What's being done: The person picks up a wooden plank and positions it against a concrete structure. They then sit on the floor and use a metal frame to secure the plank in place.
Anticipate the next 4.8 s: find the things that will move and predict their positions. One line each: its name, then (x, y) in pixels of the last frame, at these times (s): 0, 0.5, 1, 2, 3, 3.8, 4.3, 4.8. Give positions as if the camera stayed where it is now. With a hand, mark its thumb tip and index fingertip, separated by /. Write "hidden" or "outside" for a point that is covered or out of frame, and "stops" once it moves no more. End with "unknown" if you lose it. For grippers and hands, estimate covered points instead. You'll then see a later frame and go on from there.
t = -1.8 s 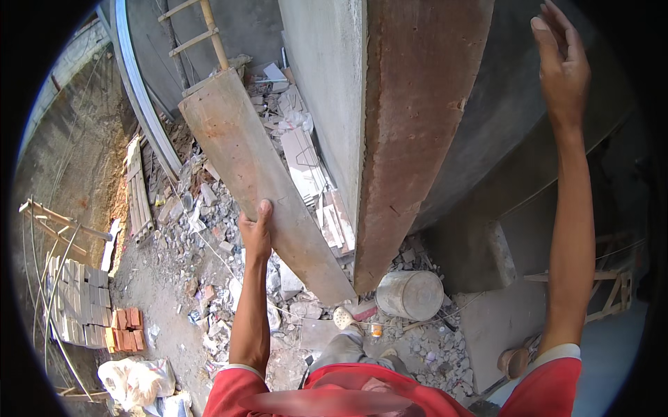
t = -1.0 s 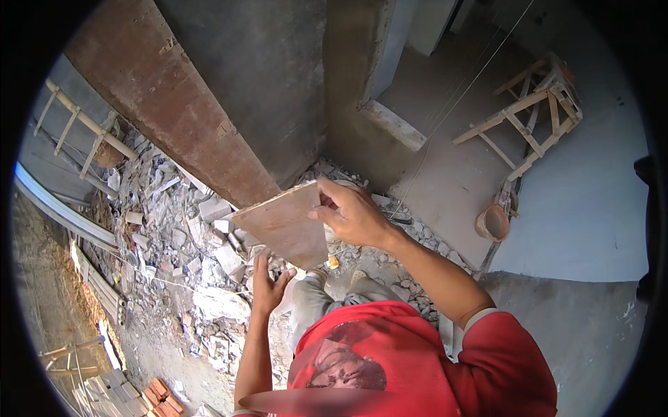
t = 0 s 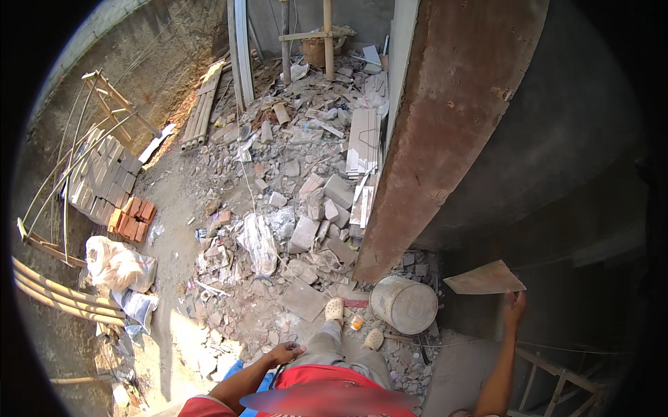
long stained plywood plank: (485, 279) (440, 253) (423, 255) hidden hidden hidden hidden hidden
left hand: (306, 350)/(302, 351) (294, 400)/(297, 403) (271, 387)/(280, 391) (180, 315)/(188, 321) (132, 182)/(136, 187) (154, 149)/(156, 151) (156, 112)/(158, 114) (167, 88)/(167, 90)
right hand: (509, 289)/(513, 283) (469, 244)/(475, 232) (406, 300)/(415, 285) (196, 258)/(206, 273) (167, 212)/(174, 226) (176, 92)/(181, 95) (181, 106)/(183, 109) (195, 81)/(198, 83)

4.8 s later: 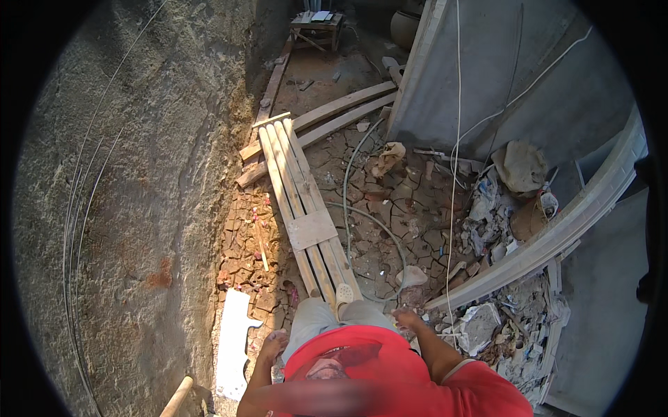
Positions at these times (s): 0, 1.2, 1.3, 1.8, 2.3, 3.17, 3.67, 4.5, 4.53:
left hand: (286, 333)/(286, 334) (248, 125)/(251, 131) (256, 116)/(258, 121) (285, 73)/(285, 77) (326, 39)/(325, 44) (370, 36)/(367, 37) (386, 24)/(385, 27) (429, 31)/(427, 36) (434, 32)/(431, 36)
right hand: (392, 317)/(394, 314) (335, 116)/(337, 123) (338, 92)/(341, 99) (342, 108)/(341, 114) (357, 87)/(354, 93) (398, 67)/(395, 71) (415, 43)/(416, 47) (443, 51)/(437, 54) (449, 51)/(442, 53)

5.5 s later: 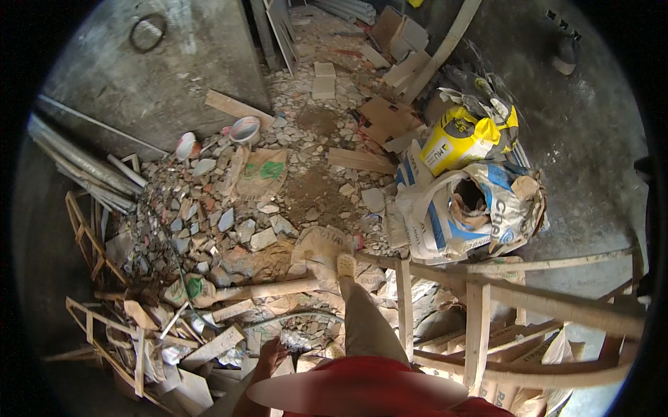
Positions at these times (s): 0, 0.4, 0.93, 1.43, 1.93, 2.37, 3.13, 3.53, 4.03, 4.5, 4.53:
short plywood plank with a splintered end: (238, 108) (238, 108) (238, 108) (238, 108) (238, 108) (233, 110) (208, 62) (208, 116) (223, 164) (225, 173) (225, 173)
left hand: (278, 337)/(282, 342) (268, 273)/(269, 280) (262, 217)/(266, 225) (221, 141)/(226, 148) (308, 145)/(312, 143) (349, 114)/(351, 123) (241, 117)/(237, 133) (217, 112)/(226, 119) (223, 159)/(229, 157) (228, 166)/(234, 166) (228, 166)/(235, 166)
right hand: (393, 350)/(395, 355) (377, 237)/(377, 250) (352, 185)/(357, 194) (319, 114)/(320, 119) (248, 100)/(250, 99) (227, 105)/(229, 103) (207, 45)/(209, 47) (176, 95)/(180, 104) (211, 108)/(221, 119) (225, 102)/(235, 112) (226, 102)/(236, 112)

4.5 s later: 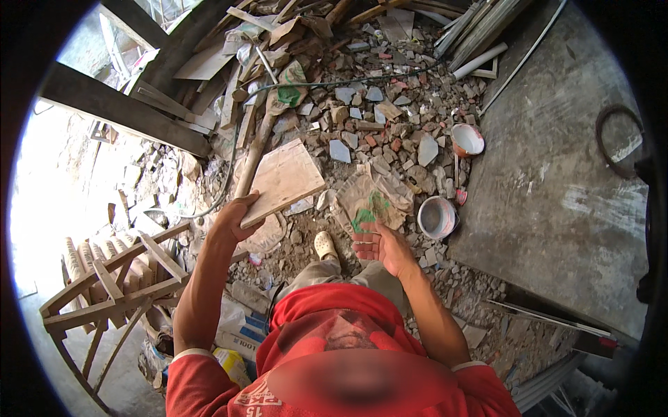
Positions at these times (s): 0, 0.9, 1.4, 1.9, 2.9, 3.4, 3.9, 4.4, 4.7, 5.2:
short plywood plank with a splintered end: (282, 179) (320, 176) (324, 174) (293, 181) (237, 218) (189, 254) (159, 234) (124, 191) (92, 165) (81, 157)
left hand: (256, 190)/(260, 196) (284, 181)/(300, 183) (288, 183)/(302, 183) (256, 198)/(262, 199) (242, 257)/(259, 265) (198, 272)/(197, 271) (139, 236)/(141, 220) (89, 242)/(99, 229) (92, 198)/(95, 197) (54, 186)/(53, 193)
right hand: (379, 219)/(362, 226) (365, 179)/(356, 176) (367, 174)/(358, 173) (350, 164)/(314, 178) (211, 261)/(223, 234) (210, 222)/(222, 220) (150, 210)/(151, 212) (108, 175)/(110, 175) (84, 157)/(86, 156) (78, 149)/(79, 150)

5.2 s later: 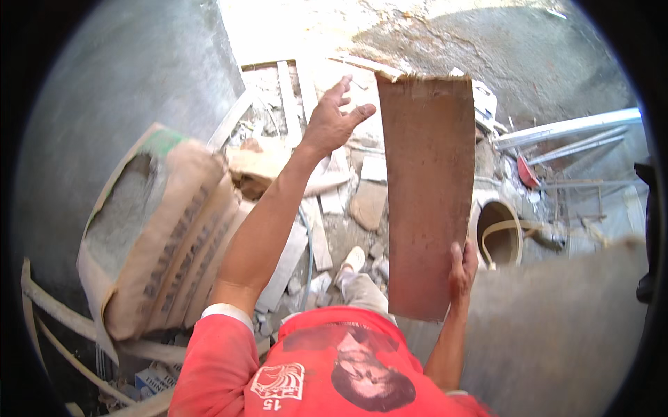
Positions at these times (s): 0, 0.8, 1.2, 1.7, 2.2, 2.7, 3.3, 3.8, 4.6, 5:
short plywood plank with a splintered end: (429, 196) (391, 90) (389, 73) (351, 47) (293, 19) (246, 5) outside outside outside outside
left hand: (375, 114)/(352, 89) (327, 60)/(329, 67) (325, 61)/(329, 67) (296, 52)/(292, 57) (250, 26)/(248, 28) (223, 6)/(218, 8) (210, 4)/(197, 1) stops
right hand: (456, 244)/(451, 238) (423, 93)/(426, 99) (417, 70)/(421, 76) (373, 41)/(378, 45) (313, 17)/(314, 20) outside/(269, 1) outside outside outside outside

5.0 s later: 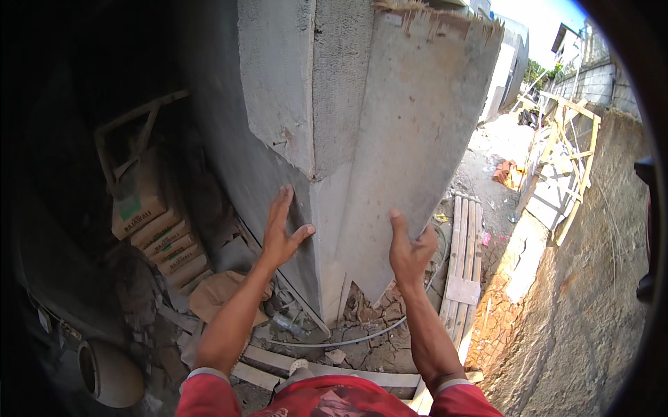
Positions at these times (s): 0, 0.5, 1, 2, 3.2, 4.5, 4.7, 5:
short plywood plank with a splintered end: (412, 146) (410, 135) (409, 132) (396, 124) (384, 140) (492, 342) (513, 334) (513, 312)
left hand: (312, 226)/(290, 188) (313, 228)/(291, 189) (313, 228)/(290, 190) (313, 226)/(289, 191) (309, 227)/(287, 192) (477, 294)/(472, 286) (507, 284)/(503, 275) (498, 262)/(494, 263)
right hand: (399, 208)/(404, 201) (402, 199)/(407, 190) (404, 195)/(409, 184) (396, 196)/(400, 189) (385, 196)/(392, 190) (498, 369)/(499, 364) (511, 366)/(510, 361) (517, 336)/(515, 333)

